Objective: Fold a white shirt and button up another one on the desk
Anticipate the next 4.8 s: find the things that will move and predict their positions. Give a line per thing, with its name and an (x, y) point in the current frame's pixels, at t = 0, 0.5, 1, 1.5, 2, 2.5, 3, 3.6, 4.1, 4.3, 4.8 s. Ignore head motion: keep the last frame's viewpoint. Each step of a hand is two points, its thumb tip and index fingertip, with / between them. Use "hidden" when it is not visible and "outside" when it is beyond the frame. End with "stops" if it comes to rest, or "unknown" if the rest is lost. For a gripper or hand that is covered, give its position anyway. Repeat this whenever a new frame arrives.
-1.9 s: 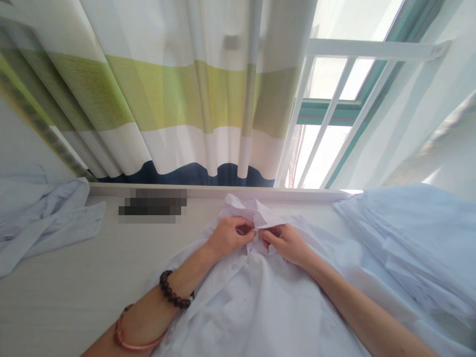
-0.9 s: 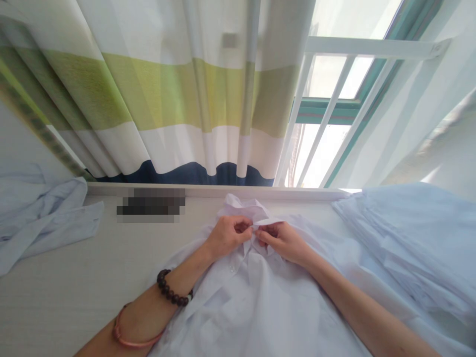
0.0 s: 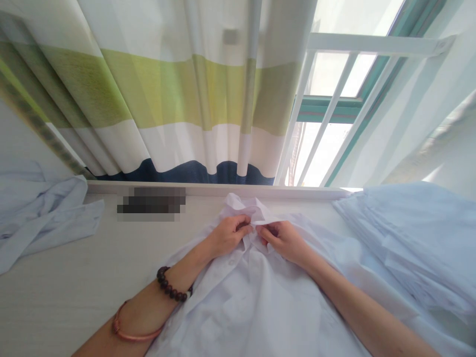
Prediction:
white button-up shirt: (260, 285) (260, 285) (260, 285) (240, 280) (239, 276) (245, 291) (229, 286) (225, 285) (245, 279) (248, 278) (250, 282)
left hand: (255, 228)/(256, 231) (258, 228)/(256, 230) (255, 229)/(254, 232) (235, 223)/(232, 234) (239, 224)/(237, 228) (242, 231)/(238, 235) (141, 226)/(143, 223) (146, 226)/(152, 212) (221, 232)/(220, 239) (235, 245)/(229, 241) (227, 220)/(219, 227)
right hand: (258, 229)/(266, 245) (258, 232)/(264, 247) (259, 232)/(261, 244) (238, 225)/(244, 237) (236, 224)/(241, 237) (244, 233)/(248, 244) (241, 234)/(247, 245) (238, 236)/(244, 248) (246, 217)/(245, 225) (251, 214)/(251, 225) (280, 214)/(273, 218)

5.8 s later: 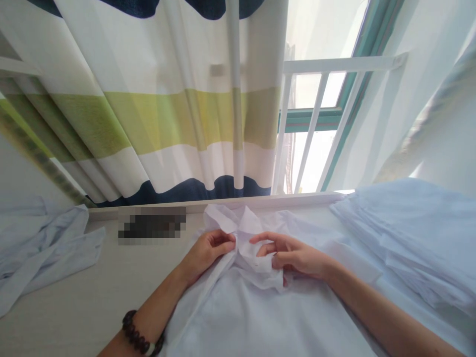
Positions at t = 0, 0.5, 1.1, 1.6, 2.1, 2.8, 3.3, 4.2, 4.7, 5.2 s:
left hand: (237, 244)/(235, 242) (239, 252)/(238, 246) (247, 263)/(250, 255) (248, 265)/(246, 260) (247, 263)/(246, 260) (248, 260)/(248, 263) stops
right hand: (274, 266)/(254, 244) (254, 263)/(262, 260) (251, 260)/(258, 264) (254, 260)/(254, 266) (251, 266)/(258, 269) (253, 261)/(255, 264) (255, 260)/(256, 262) (256, 265)/(260, 266) (261, 267)/(258, 267) (258, 264)/(255, 263)

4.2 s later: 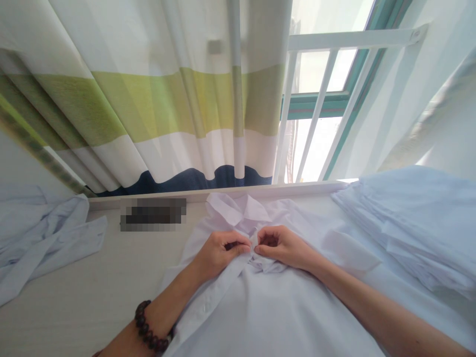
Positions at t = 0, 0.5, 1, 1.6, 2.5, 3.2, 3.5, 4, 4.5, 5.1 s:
left hand: (248, 248)/(251, 250) (249, 249)/(252, 250) (248, 247)/(252, 249) (248, 248)/(250, 249) (252, 245)/(250, 255) (248, 247)/(249, 249) (248, 247)/(250, 249) (249, 248)/(250, 249) (247, 250)/(243, 254) (247, 244)/(241, 245)
right hand: (256, 252)/(260, 252) (261, 253)/(258, 253) (258, 250)/(255, 250) (257, 250)/(256, 253) (254, 249)/(255, 253) (255, 250)/(261, 259) (253, 251)/(259, 258) (255, 249)/(262, 258) (254, 255)/(254, 260) (254, 246)/(257, 255)

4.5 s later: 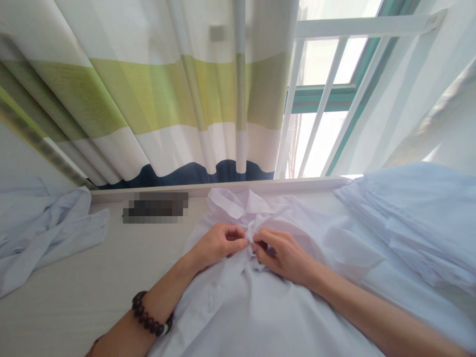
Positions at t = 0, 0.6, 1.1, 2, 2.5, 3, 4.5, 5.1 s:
left hand: (249, 243)/(245, 247) (249, 238)/(243, 238) (251, 241)/(250, 243) (251, 242)/(247, 248) (252, 242)/(249, 249) (250, 242)/(254, 237) (251, 242)/(250, 243) (248, 230)/(243, 238)
right hand: (257, 248)/(256, 253) (256, 239)/(259, 248) (257, 244)/(262, 251) (256, 247)/(258, 253) (259, 246)/(262, 255) (259, 246)/(262, 254) (256, 244)/(258, 251) (259, 232)/(260, 238)

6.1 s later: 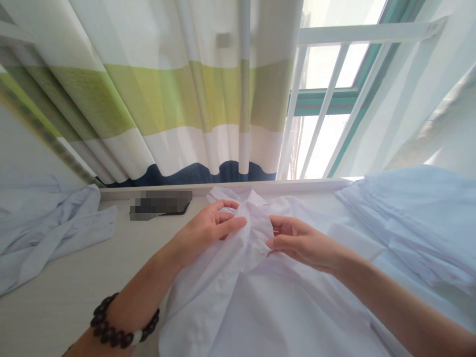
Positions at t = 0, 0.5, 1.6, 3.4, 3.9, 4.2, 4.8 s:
white button-up shirt: (259, 277) (258, 277) (259, 283) (261, 264) (260, 274) stops
right hand: (264, 244)/(252, 236) (265, 225)/(254, 233) (259, 248)/(260, 252) (270, 218)/(271, 237) (249, 259)/(256, 269) (249, 257)/(258, 268) (253, 245)/(252, 255)

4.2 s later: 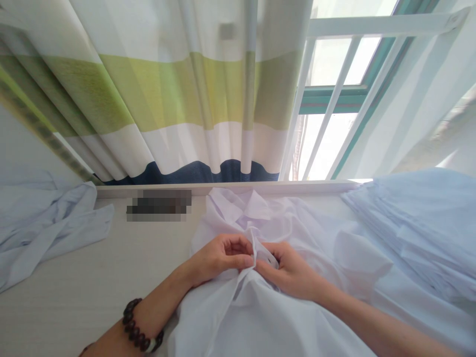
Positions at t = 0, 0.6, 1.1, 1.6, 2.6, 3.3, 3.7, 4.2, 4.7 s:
left hand: (254, 264)/(252, 259) (257, 264)/(252, 257) (254, 254)/(258, 247) (260, 265)/(258, 261) (254, 259)/(250, 246) (261, 263)/(254, 258) (254, 260)/(253, 250) (255, 255)/(257, 250) (256, 254)/(255, 247)
right hand: (252, 265)/(260, 277) (256, 251)/(255, 262) (255, 258)/(260, 263) (262, 257)/(264, 266) (256, 259)/(268, 264) (255, 256)/(268, 265) (257, 256)/(270, 268) (254, 262)/(269, 269) (257, 253)/(269, 262)

